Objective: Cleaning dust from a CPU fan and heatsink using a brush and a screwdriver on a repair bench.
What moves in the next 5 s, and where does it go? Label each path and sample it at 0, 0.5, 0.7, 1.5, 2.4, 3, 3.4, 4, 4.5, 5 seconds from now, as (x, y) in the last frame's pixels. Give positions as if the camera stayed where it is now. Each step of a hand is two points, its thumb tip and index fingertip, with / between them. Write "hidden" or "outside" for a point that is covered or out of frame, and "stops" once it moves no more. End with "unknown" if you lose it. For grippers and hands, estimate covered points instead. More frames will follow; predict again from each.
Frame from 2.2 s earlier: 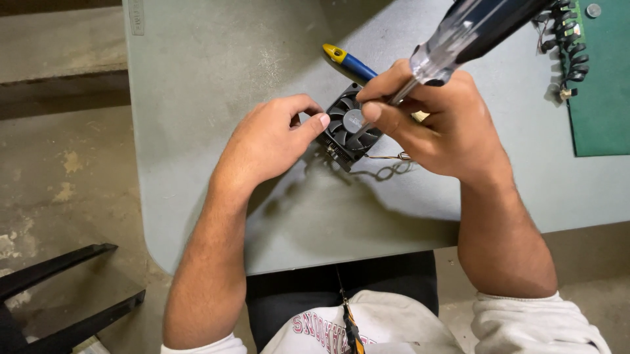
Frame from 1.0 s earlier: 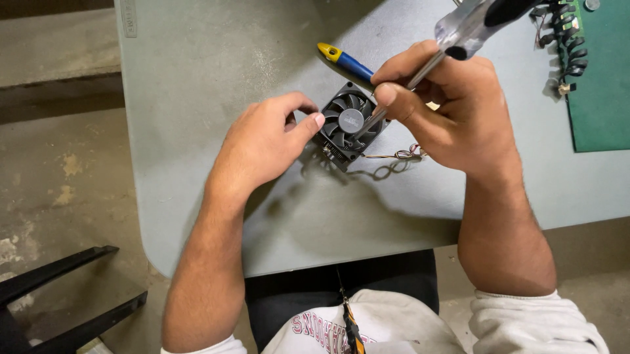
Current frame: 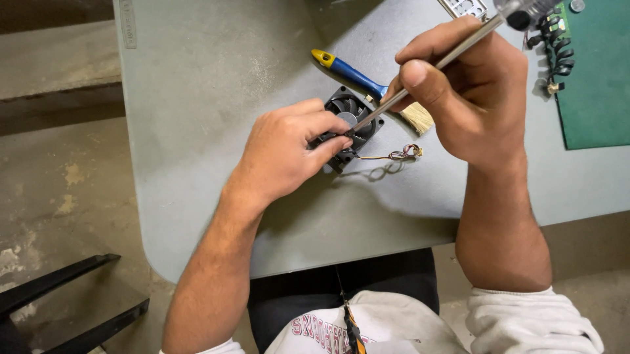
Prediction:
black CPU fan with heatsink: (348, 122) (346, 123) (345, 124) (343, 124) (350, 125) (360, 126) (362, 133) (357, 131) stops
screwdriver with clear and black handle: (512, 12) (492, 35) (426, 54) (389, 108) (418, 114) outside outside outside outside (523, 3)
left hand: (345, 140)/(347, 131) (356, 158)/(354, 153) (355, 164)/(351, 158) (354, 159)/(341, 161) (335, 132)/(342, 108) (348, 150)/(325, 100) (353, 152)/(317, 86) (270, 109)/(296, 70) (352, 138)/(312, 34) (350, 141)/(319, 42)
right hand: (406, 66)/(407, 59) (394, 94)/(394, 90) (365, 111)/(373, 114) (335, 143)/(359, 143) (363, 141)/(364, 128) (436, 39)/(418, 47) (453, 3)/(438, 14) (440, 17)/(424, 12) (459, 27)/(434, 12) (444, 47)/(416, 34)

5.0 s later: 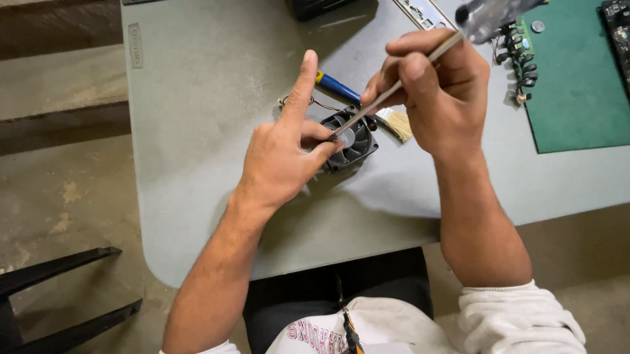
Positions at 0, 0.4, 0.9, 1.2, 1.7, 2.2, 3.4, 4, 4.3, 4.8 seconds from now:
screwdriver with clear and black handle: (472, 24) (478, 54) (478, 63) (476, 74) (412, 92) (359, 121) (376, 118) (352, 132) (352, 130) (329, 155)
left hand: (339, 147)/(309, 58) (343, 149)/(314, 64) (343, 145)/(324, 75) (343, 147)/(327, 80) (336, 168)/(356, 129) (344, 170)/(344, 140) (346, 184)/(343, 117) (341, 178)/(337, 106) stops
right hand: (411, 60)/(390, 50) (417, 91)/(387, 71) (411, 96)/(390, 78) (407, 104)/(389, 85) (373, 122)/(350, 102) (327, 149)/(330, 138) (345, 148)/(345, 83) (415, 63)/outside (364, 99)/(472, 0) (349, 132)/(419, 25)

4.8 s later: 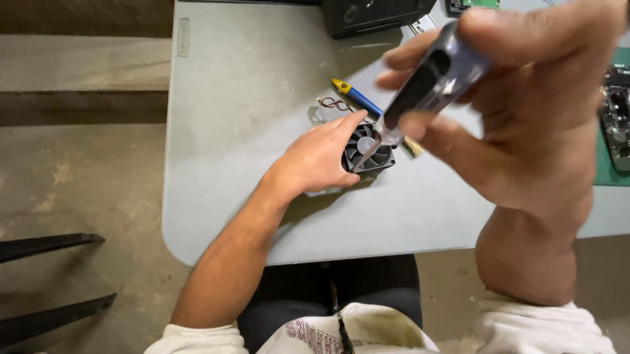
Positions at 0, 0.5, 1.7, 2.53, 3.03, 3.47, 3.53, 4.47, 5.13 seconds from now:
black CPU fan with heatsink: (366, 147) (371, 147) (355, 158) (354, 159) (353, 160) (353, 160) (352, 160) (355, 159) (328, 133)
screwdriver with clear and black handle: (390, 130) (443, 117) (449, 75) (426, 74) (429, 72) (423, 77) (426, 76) hidden (410, 72)
left hand: (356, 180)/(362, 110) (359, 181)/(375, 125) (360, 192)/(369, 137) (359, 192)/(369, 138) (358, 192)/(369, 140) (359, 192)/(369, 139) (358, 192)/(368, 139) (363, 190)/(368, 138) (341, 160)/(335, 113)
right hand: (405, 115)/(490, 30) (472, 65)/(576, 9) (573, 5)/(506, 11) (559, 63)/outside (490, 21)/(453, 1) (467, 33)/outside (456, 32)/(507, 7) unknown

